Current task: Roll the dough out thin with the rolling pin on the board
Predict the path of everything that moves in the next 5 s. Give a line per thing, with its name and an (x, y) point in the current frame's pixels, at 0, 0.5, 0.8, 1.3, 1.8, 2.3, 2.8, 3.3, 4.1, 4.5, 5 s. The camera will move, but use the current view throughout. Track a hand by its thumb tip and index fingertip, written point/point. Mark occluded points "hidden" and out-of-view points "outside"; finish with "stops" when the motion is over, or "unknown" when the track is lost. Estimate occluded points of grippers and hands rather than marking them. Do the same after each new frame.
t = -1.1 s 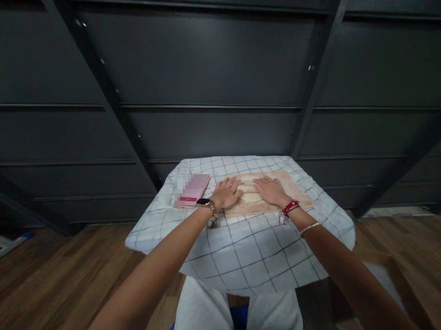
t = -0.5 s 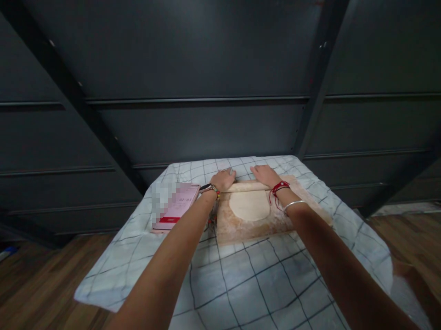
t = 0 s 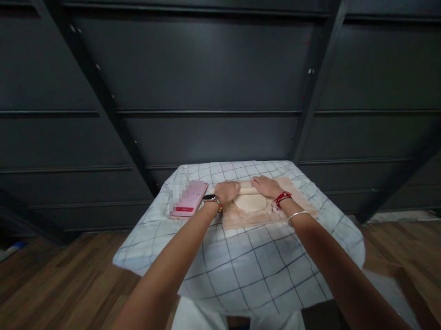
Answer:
wooden rolling pin: (247, 191) (247, 200) (244, 190) (243, 185) (244, 190) (247, 198) (245, 186) (244, 186) (248, 198) (245, 188) (243, 183)
left hand: (238, 187)/(237, 188) (238, 205)/(238, 196) (236, 182)/(235, 183) (234, 177)/(234, 180) (236, 185)/(236, 188) (243, 205)/(241, 195) (238, 175)/(236, 173) (238, 180)/(238, 182) (247, 209)/(242, 193) (242, 180)/(239, 177) (237, 173)/(236, 175)
right hand: (251, 182)/(252, 182) (253, 201)/(255, 195) (248, 179)/(249, 180) (244, 170)/(249, 177) (249, 183)/(250, 186) (254, 202)/(252, 194) (248, 177)/(248, 178) (247, 176)/(251, 180) (253, 205)/(253, 193) (246, 182)/(248, 179) (244, 171)/(246, 174)

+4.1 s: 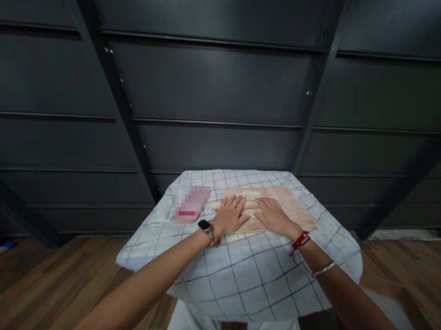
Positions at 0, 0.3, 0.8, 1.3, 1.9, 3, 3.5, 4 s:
wooden rolling pin: (250, 204) (247, 195) (245, 190) (247, 193) (248, 204) (245, 190) (246, 192) (249, 205)
left hand: (249, 215)/(245, 200) (245, 187)/(242, 185) (239, 180)/(239, 183) (242, 187)/(240, 191) (245, 209)/(242, 197) (239, 178)/(236, 179) (240, 184)/(240, 185) (242, 210)/(243, 202)
right hand: (255, 211)/(255, 201) (249, 189)/(250, 187) (247, 179)/(249, 183) unknown

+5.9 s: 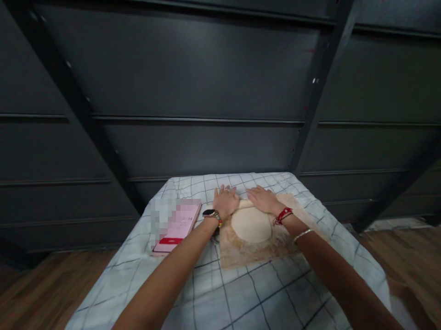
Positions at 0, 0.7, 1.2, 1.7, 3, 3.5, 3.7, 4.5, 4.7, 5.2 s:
wooden rolling pin: (245, 204) (252, 223) (243, 201) (243, 200) (240, 189) (253, 221) (251, 215) (251, 217) (254, 226) (250, 219)
left hand: (236, 195)/(236, 189) (241, 233)/(242, 216) unknown
right hand: (249, 198)/(246, 194) (263, 237)/(260, 218) (248, 197)/(249, 189) (248, 193)/(248, 193) (239, 174)/(249, 178) (263, 210)/(263, 209) (259, 198)/(257, 192) (258, 208)/(256, 206) (264, 226)/(260, 216) (257, 210)/(255, 201)

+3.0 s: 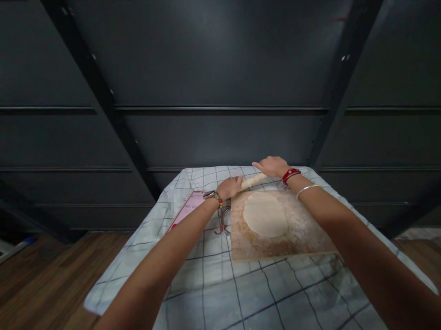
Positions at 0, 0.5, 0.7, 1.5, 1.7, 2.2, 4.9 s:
wooden rolling pin: (253, 181) (266, 214) (264, 207) (264, 210) (267, 218) (263, 212) hidden
left hand: (242, 178)/(240, 184) (254, 205)/(255, 198) (250, 193)/(250, 185) (253, 199)/(252, 195) (257, 218)/(256, 209) (255, 200)/(253, 194) unknown
right hand: (252, 164)/(262, 169) (278, 202)/(278, 202) (273, 190)/(271, 184) (272, 199)/(270, 198) (279, 219)/(274, 209) (271, 201)/(269, 194) unknown

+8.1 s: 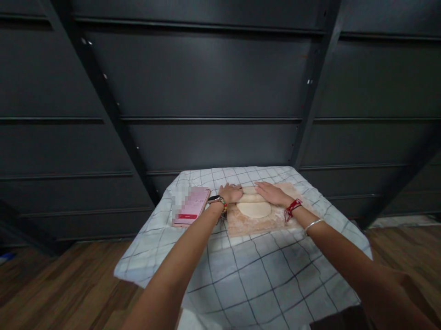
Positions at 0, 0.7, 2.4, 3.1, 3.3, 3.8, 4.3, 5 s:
wooden rolling pin: (251, 199) (251, 209) (255, 207) (253, 211) (253, 213) (253, 217) (254, 205) (255, 205)
right hand: (254, 189)/(253, 186) (260, 213)/(257, 202) unknown

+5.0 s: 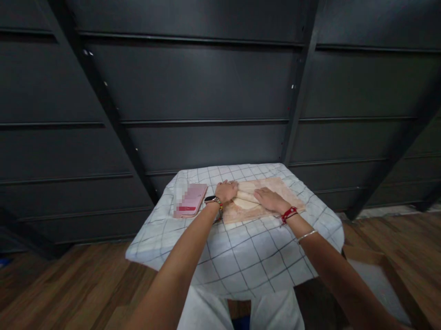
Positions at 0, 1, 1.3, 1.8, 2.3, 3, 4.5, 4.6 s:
wooden rolling pin: (247, 197) (241, 201) (240, 202) (244, 201) (237, 200) (247, 197) (249, 193) (252, 193)
left hand: (237, 187)/(238, 185) (230, 195)/(233, 194) (229, 197)/(230, 197) (236, 186)/(236, 190) (227, 188)/(232, 187) (238, 186)/(240, 182) (238, 187)/(237, 191) unknown
right hand: (254, 194)/(254, 196) (253, 210)/(253, 200) (253, 213)/(251, 202) (253, 206)/(249, 202) (254, 207)/(243, 200) unknown

